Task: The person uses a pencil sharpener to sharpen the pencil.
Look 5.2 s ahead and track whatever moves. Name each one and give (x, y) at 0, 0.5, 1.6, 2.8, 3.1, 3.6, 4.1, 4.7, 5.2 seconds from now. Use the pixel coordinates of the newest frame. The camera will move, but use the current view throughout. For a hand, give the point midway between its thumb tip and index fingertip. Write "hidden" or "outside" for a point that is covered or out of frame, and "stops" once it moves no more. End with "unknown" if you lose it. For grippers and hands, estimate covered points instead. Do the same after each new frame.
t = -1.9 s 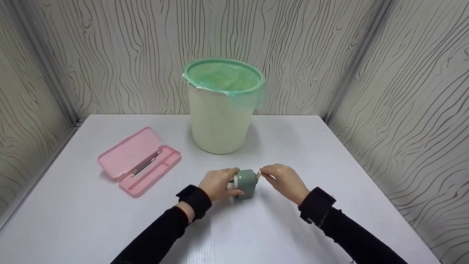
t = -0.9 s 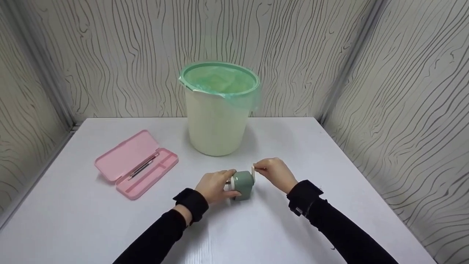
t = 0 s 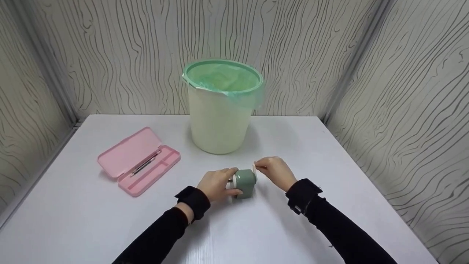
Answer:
green hand-crank pencil sharpener: (244, 183) (244, 183) (244, 183) (241, 183) (235, 183) stops
right hand: (260, 173) (259, 173) (262, 195) (265, 198) (259, 199) (258, 200) (256, 200) (257, 199) (258, 194)

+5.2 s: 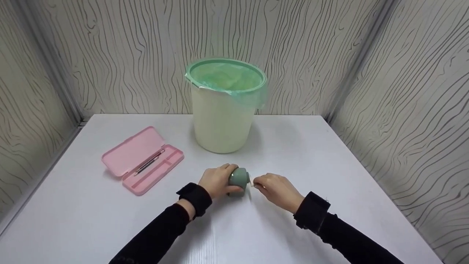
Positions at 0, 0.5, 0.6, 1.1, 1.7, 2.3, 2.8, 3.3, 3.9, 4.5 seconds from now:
right hand: (261, 193) (261, 182) (261, 180) (259, 175) (259, 174) (257, 180) (257, 188) (256, 195) (260, 199) (262, 196)

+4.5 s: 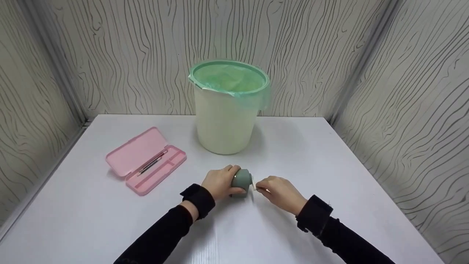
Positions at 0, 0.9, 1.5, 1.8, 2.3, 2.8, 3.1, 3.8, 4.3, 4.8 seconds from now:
right hand: (264, 197) (262, 179) (259, 179) (260, 186) (259, 197) (263, 198) (264, 190) (260, 175) (258, 178) (258, 193)

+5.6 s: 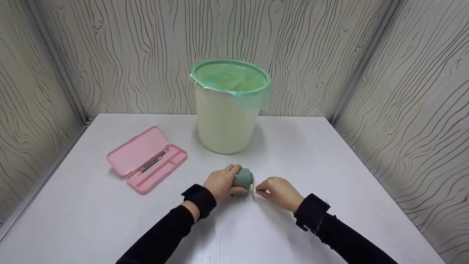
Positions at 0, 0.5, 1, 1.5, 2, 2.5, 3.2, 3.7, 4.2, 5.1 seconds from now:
right hand: (264, 199) (265, 192) (262, 175) (261, 173) (259, 174) (260, 192) (263, 198) (265, 195) (264, 180) (260, 173)

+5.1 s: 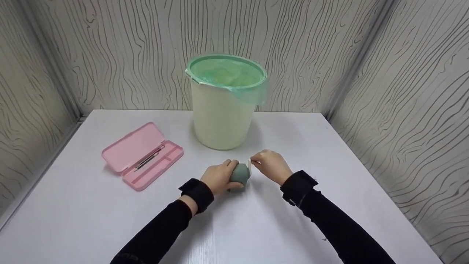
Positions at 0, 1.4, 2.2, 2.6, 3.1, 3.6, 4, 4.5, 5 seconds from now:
right hand: (257, 169) (259, 194) (262, 185) (261, 183) (259, 172) (254, 172) (256, 186) (260, 194) (261, 183)

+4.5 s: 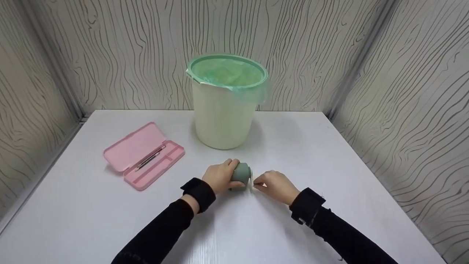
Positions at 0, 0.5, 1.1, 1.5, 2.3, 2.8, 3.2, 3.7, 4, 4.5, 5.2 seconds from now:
right hand: (261, 193) (262, 182) (258, 168) (256, 169) (260, 192) (263, 185) (260, 170) (257, 166) (257, 174) (259, 188) (263, 184)

